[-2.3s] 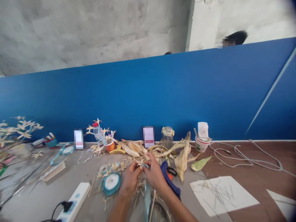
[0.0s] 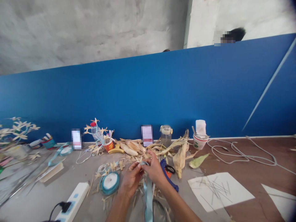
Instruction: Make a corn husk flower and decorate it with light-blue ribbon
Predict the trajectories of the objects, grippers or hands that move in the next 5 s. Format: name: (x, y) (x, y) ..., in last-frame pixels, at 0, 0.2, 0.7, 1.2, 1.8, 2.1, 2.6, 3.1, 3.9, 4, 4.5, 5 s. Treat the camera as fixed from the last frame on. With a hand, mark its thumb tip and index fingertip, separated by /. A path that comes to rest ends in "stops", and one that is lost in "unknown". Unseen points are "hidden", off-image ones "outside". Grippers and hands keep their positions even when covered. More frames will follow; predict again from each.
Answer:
corn husk flower on wire stem: (140, 162) (140, 162) (139, 162) (139, 163) (135, 162) (127, 161) (129, 160) (134, 163) (140, 164) stops
light-blue ribbon strip: (149, 196) (149, 196) (152, 196) (158, 195) (159, 197) (171, 188) (177, 150) (170, 181) (198, 193) stops
left hand: (141, 165)/(140, 163) (141, 165)/(139, 163) (141, 164)/(141, 164) (140, 164)/(139, 164) (137, 164)/(133, 165) (130, 161)/(126, 164) (132, 162)/(127, 162) (136, 164)/(132, 163) (143, 167)/(139, 167) (143, 167)/(140, 167) (144, 169)/(141, 167) (143, 166)/(142, 164)
right hand: (143, 165)/(147, 151) (143, 166)/(146, 152) (144, 164)/(141, 165) (144, 163)/(142, 168) (146, 161)/(143, 164) (152, 159)/(150, 162) (187, 140)/(184, 141) (196, 141)/(206, 132) (144, 167)/(144, 168) (143, 168)/(144, 167) (141, 166)/(144, 167) (142, 170)/(144, 171)

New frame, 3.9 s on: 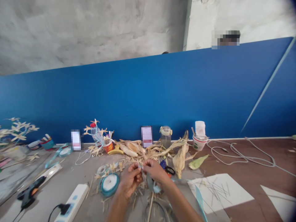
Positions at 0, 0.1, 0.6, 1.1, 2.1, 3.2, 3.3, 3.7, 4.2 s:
light-blue ribbon strip: (198, 194) (198, 194) (198, 195) (198, 194) (198, 194) (171, 182) (171, 182) (174, 180) (175, 180)
left hand: (143, 168)/(139, 168) (143, 168)/(139, 168) (143, 170)/(141, 168) (143, 167)/(142, 165) (140, 166)/(140, 167) stops
right hand: (143, 168)/(144, 169) (143, 169)/(144, 168) (141, 168)/(144, 168) (142, 171)/(144, 172) (142, 170)/(143, 170) (141, 173)/(141, 175) (142, 173)/(141, 174) (142, 169)/(143, 171) (140, 171)/(142, 172)

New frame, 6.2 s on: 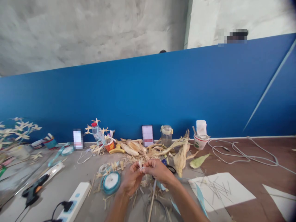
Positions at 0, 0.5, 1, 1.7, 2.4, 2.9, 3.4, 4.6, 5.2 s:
corn husk flower on wire stem: (140, 164) (139, 165) (140, 163) (139, 163) (138, 164) (147, 150) (147, 155) (143, 164) (142, 164)
light-blue ribbon strip: (199, 192) (174, 180) (178, 180) (177, 180) (174, 181) (193, 190) (165, 189) (181, 181) (179, 182)
left hand: (144, 169)/(142, 167) (141, 168)/(141, 166) (142, 167)/(143, 167) (142, 168)/(141, 167) (141, 167)/(141, 166) (143, 169)/(147, 169) (150, 188)/(155, 188) (146, 165)/(146, 163) unknown
right hand: (143, 170)/(144, 172) (143, 171)/(140, 171) (143, 169)/(142, 168) (143, 171)/(144, 172) (142, 171)/(139, 172) (146, 155)/(149, 157) (148, 163)/(152, 163) (147, 172)/(147, 173) (145, 172)/(146, 173)

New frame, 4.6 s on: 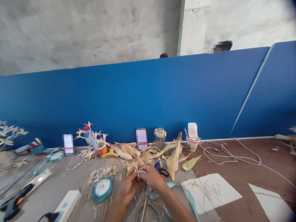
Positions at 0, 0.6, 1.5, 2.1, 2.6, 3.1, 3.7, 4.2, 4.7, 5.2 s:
right hand: (139, 176)/(139, 177) (138, 176)/(138, 178) (136, 179)/(140, 178) (137, 174)/(139, 177) (137, 179)/(137, 180) (135, 180)/(134, 179) (136, 179)/(134, 181) (134, 174)/(136, 175) (136, 175)/(138, 175) (139, 167)/(141, 173)

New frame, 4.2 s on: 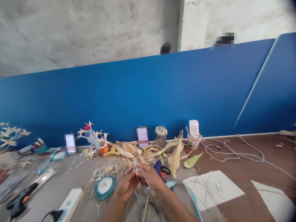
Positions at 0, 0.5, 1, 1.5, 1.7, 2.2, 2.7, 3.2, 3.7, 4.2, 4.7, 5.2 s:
corn husk flower on wire stem: (136, 165) (134, 165) (138, 163) (139, 163) (141, 163) (142, 162) (142, 161) (138, 165) (135, 166) (134, 169) (134, 166) (134, 169)
left hand: (137, 169)/(138, 167) (137, 169)/(136, 168) (137, 167)/(134, 166) (141, 168)/(137, 164) (142, 170)/(138, 164) (141, 169)/(141, 169) (141, 169)/(140, 174) (139, 168)/(139, 167) (137, 167)/(137, 169) (138, 168)/(135, 171) (135, 170)/(137, 167) (138, 171)/(137, 174)
right hand: (135, 173)/(137, 174) (137, 173)/(139, 173) (140, 165)/(142, 172) (138, 170)/(141, 174) (140, 174)/(142, 173) (142, 168)/(144, 171) (143, 168)/(143, 170) (141, 173)/(141, 176) (138, 177)/(139, 178) (137, 179)/(138, 181) stops

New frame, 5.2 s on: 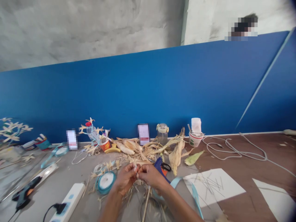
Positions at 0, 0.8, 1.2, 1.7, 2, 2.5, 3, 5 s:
corn husk flower on wire stem: (135, 165) (137, 166) (135, 165) (136, 165) (135, 163) (135, 163) (135, 162) (128, 165)
light-blue ribbon strip: (176, 181) (175, 182) (176, 182) (176, 182) (176, 181) (175, 182) (175, 182) (170, 183)
right hand: (139, 176)/(140, 178) (140, 174)/(138, 178) (138, 174)/(142, 176) (140, 174)/(141, 177) (140, 174)/(141, 179) (139, 174)/(138, 180) (139, 174)/(137, 180) (129, 167)/(126, 168)

